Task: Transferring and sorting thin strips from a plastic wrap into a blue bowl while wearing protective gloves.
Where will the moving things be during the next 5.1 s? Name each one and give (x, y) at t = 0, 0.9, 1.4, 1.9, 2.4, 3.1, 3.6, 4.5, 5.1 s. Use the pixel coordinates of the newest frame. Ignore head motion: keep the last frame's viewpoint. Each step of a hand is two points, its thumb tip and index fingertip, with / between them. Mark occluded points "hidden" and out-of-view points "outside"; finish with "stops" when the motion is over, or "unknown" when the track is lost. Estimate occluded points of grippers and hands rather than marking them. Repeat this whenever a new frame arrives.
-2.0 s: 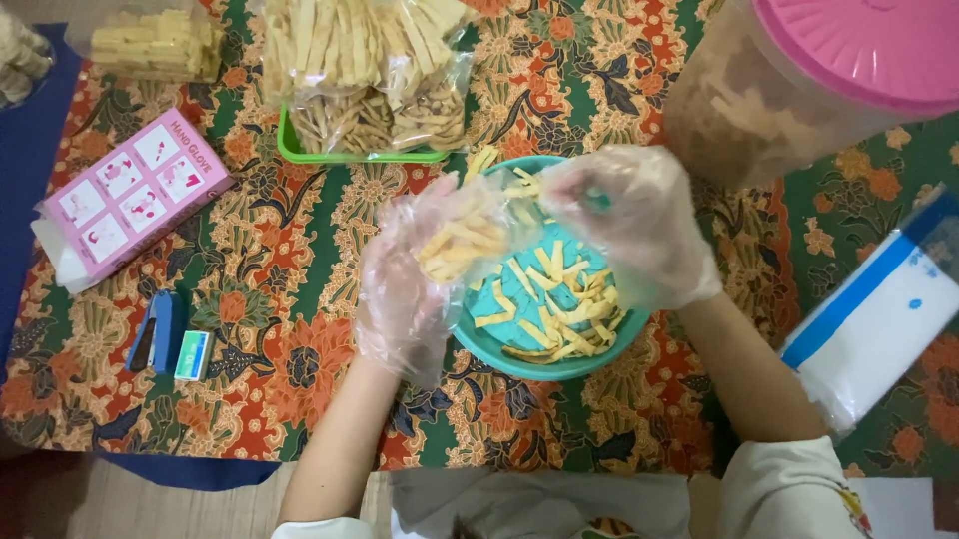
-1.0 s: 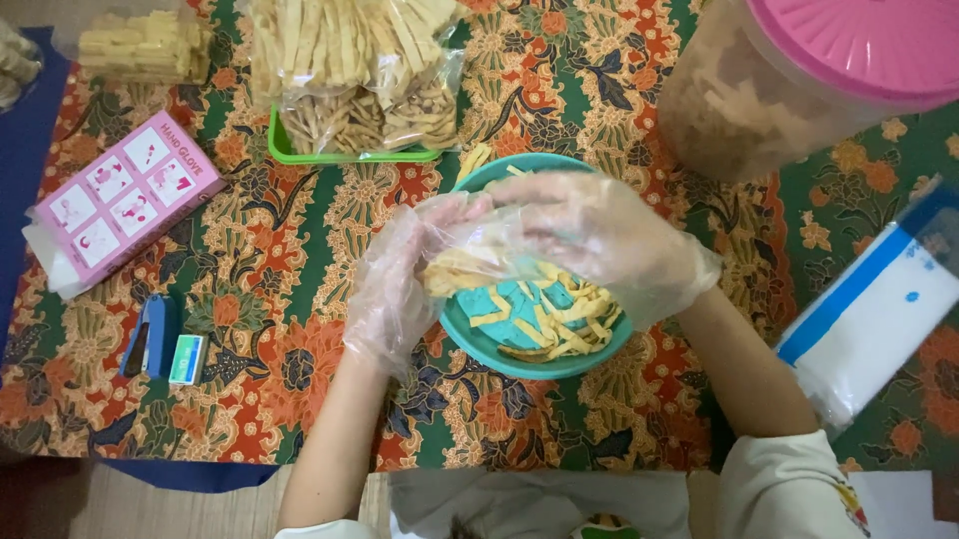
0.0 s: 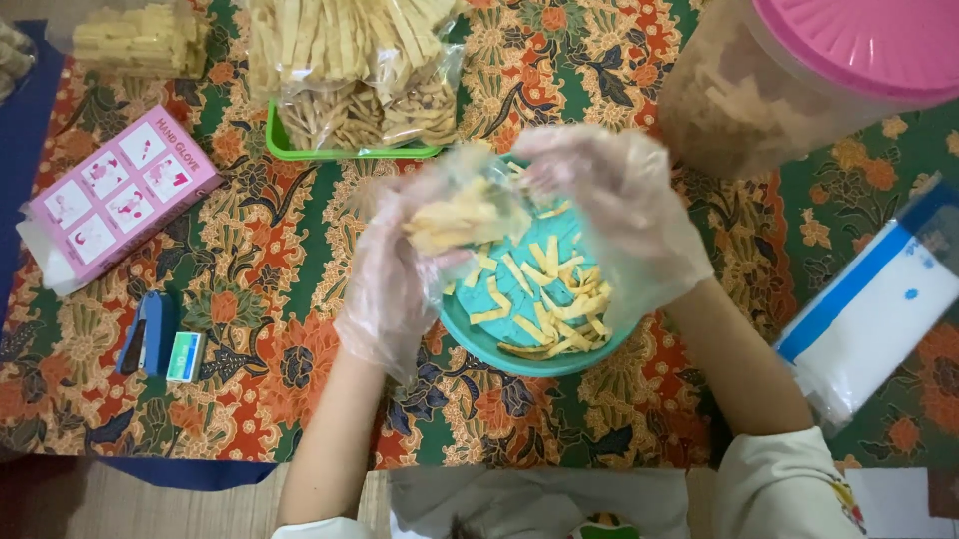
left hand: (416, 199)/(442, 204) (397, 210)/(431, 181) (393, 208)/(429, 178) (381, 208)/(409, 198) (389, 210)/(413, 191) (380, 207)/(405, 196) (362, 208)/(405, 183) (425, 199)/(448, 219) (414, 187)/(457, 212)
right hand: (546, 153)/(525, 148) (545, 248)/(569, 255) (505, 261)/(530, 267) (502, 270)/(530, 273) (503, 280)/(534, 278) (492, 268)/(504, 256) (505, 227)/(501, 231) (532, 203)/(536, 202) (518, 200)/(534, 199)

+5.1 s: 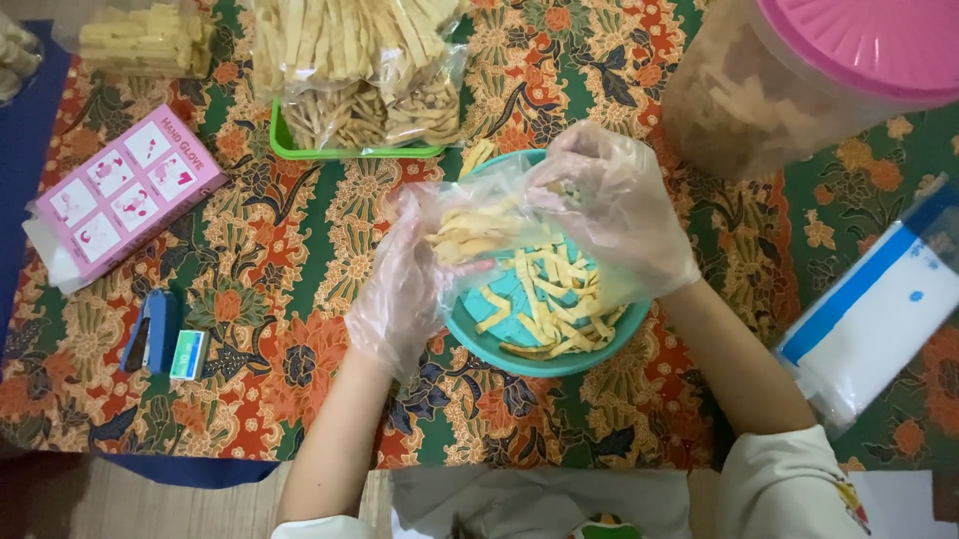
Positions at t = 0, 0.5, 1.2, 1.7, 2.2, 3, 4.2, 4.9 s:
left hand: (416, 187)/(459, 212) (414, 193)/(458, 192) (425, 201)/(455, 210) (426, 214)/(416, 183) (465, 241)/(435, 177) (476, 248)/(452, 190) (408, 215)/(424, 178) (363, 178)/(419, 176)
right hand: (520, 201)/(536, 200) (534, 191)/(536, 184) (553, 176)/(538, 165) (516, 247)/(495, 238) (487, 250)/(489, 241) (538, 200)/(524, 193) (547, 203)/(508, 186) (549, 199)/(509, 190)

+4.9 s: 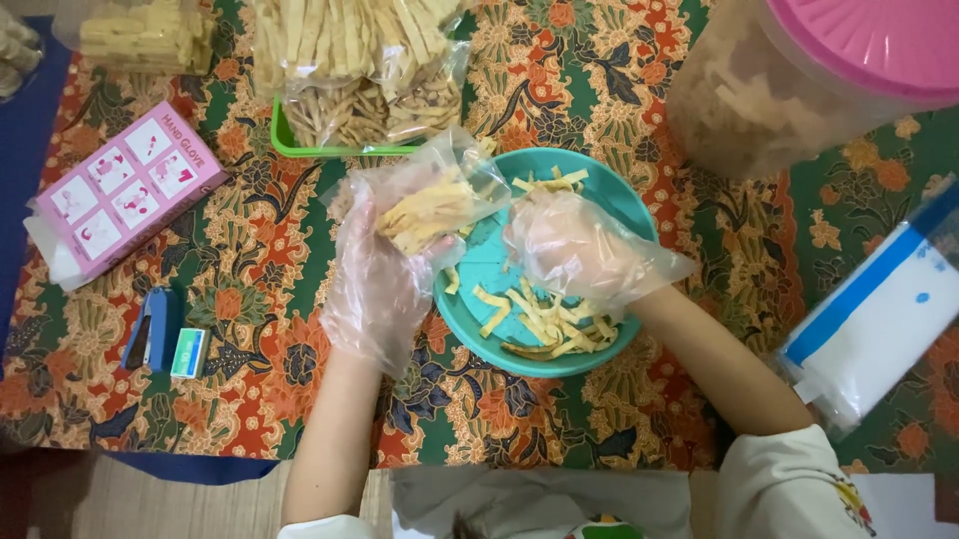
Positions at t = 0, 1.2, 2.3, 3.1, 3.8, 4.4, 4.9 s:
left hand: (365, 177)/(422, 174) (427, 231)/(404, 174) (407, 220)/(393, 178) (384, 185)/(420, 185) (421, 211)/(446, 194) (440, 206)/(448, 208) (339, 183)/(399, 180)
right hand: (553, 198)/(513, 188) (472, 246)/(473, 237) (540, 243)/(501, 231) (555, 164)/(558, 173) (533, 210)/(517, 207) (518, 223)/(516, 229) (542, 198)/(522, 182)

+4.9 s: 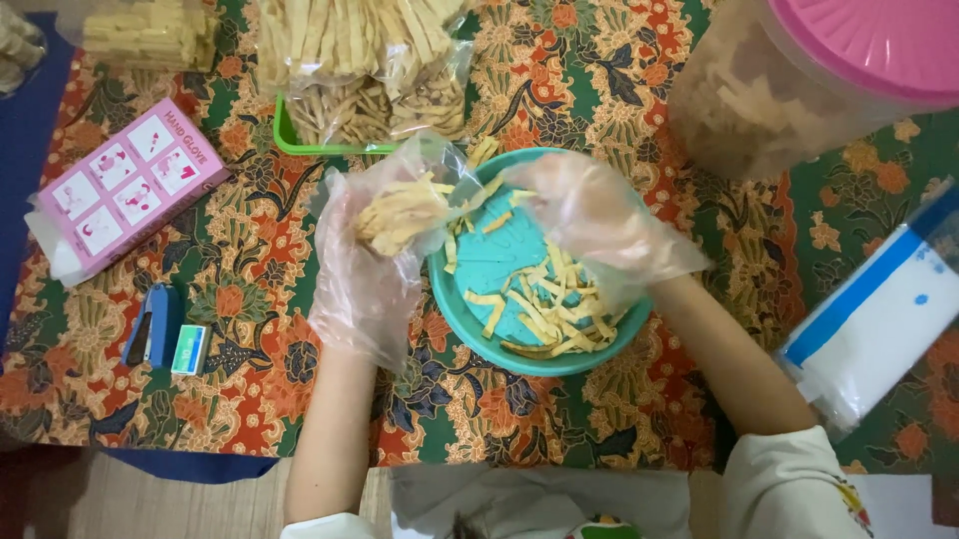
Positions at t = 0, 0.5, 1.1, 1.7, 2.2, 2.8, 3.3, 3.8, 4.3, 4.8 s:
long yellow snack strip: hidden hidden (511, 175) (521, 153) (529, 134) (482, 196) hidden hidden hidden hidden
left hand: (341, 183)/(400, 180) (446, 239)/(368, 187) (347, 180)/(421, 166) (439, 221)/(426, 190) (361, 197)/(430, 169) (404, 211)/(386, 166) (413, 223)/(422, 196) (451, 238)/(442, 203) (426, 214)/(434, 180) (455, 220)/(453, 199)
right hand: (542, 199)/(522, 183) (502, 270)/(479, 263) (610, 170)/(577, 160) (561, 187)/(555, 169) (577, 145)/(569, 159) (517, 202)/(497, 190) (524, 202)/(500, 194) (528, 226)/(497, 186) (514, 233)/(519, 232) (513, 231)/(512, 227)

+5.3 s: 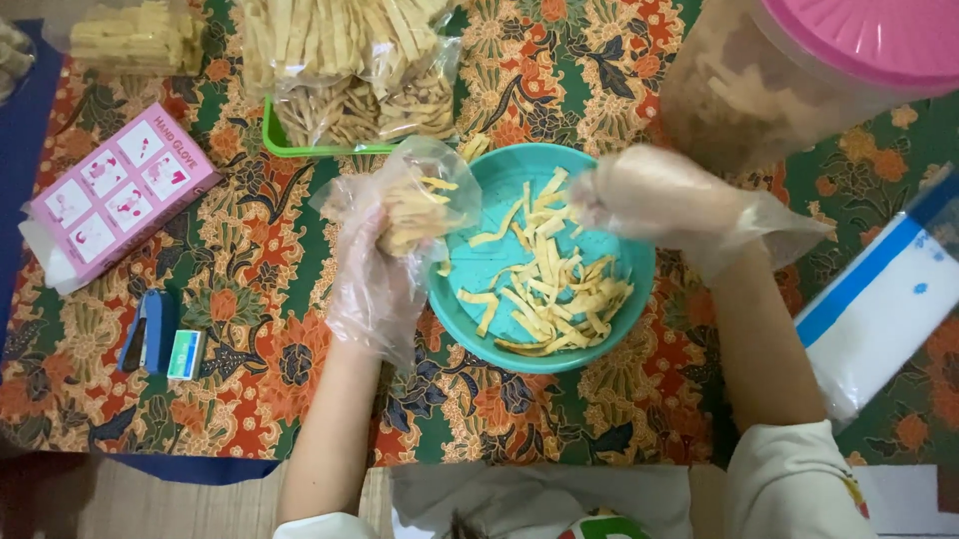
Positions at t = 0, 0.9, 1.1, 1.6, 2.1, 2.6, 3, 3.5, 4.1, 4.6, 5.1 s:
thin yellow snack strip: hidden hidden hidden hidden (508, 193) (495, 172) hidden hidden hidden hidden hidden
left hand: (386, 201)/(398, 192) (383, 197)/(397, 185) (386, 198)/(401, 184) (390, 204)/(404, 187) (421, 236)/(389, 184) (416, 221)/(375, 184) (453, 238)/(362, 186) (407, 212)/(421, 201) (411, 197)/(427, 206) (428, 190)/(432, 200) (387, 178)/(443, 177)
right hand: (588, 215)/(593, 222) (541, 241)/(541, 251) (541, 224)/(546, 232) (548, 202)/(559, 217) (536, 167)/(558, 194) (531, 163)/(541, 180) (498, 206)/(486, 192) (511, 236)/(498, 224) (505, 219)/(497, 220) (514, 216)/(511, 222) (508, 227)/(507, 226)

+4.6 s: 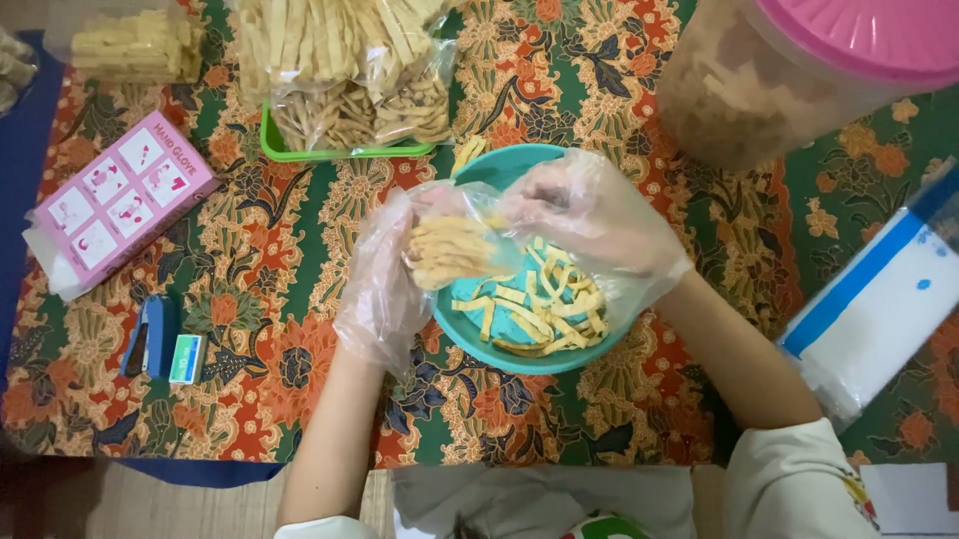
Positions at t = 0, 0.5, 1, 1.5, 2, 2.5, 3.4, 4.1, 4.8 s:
left hand: (423, 193)/(427, 203) (380, 182)/(438, 180) (400, 196)/(465, 181) (374, 191)/(440, 171) (372, 196)/(436, 169) (382, 200)/(450, 187) (353, 189)/(420, 188) (418, 231)/(389, 173) (418, 234)/(396, 179)
right hand: (508, 218)/(506, 224) (503, 229)/(502, 228) (503, 248)/(499, 243) (518, 229)/(511, 229) (511, 239)/(520, 234) (511, 235)/(525, 235) (554, 278)/(580, 260) (531, 321)/(535, 326) (567, 239)/(529, 246)

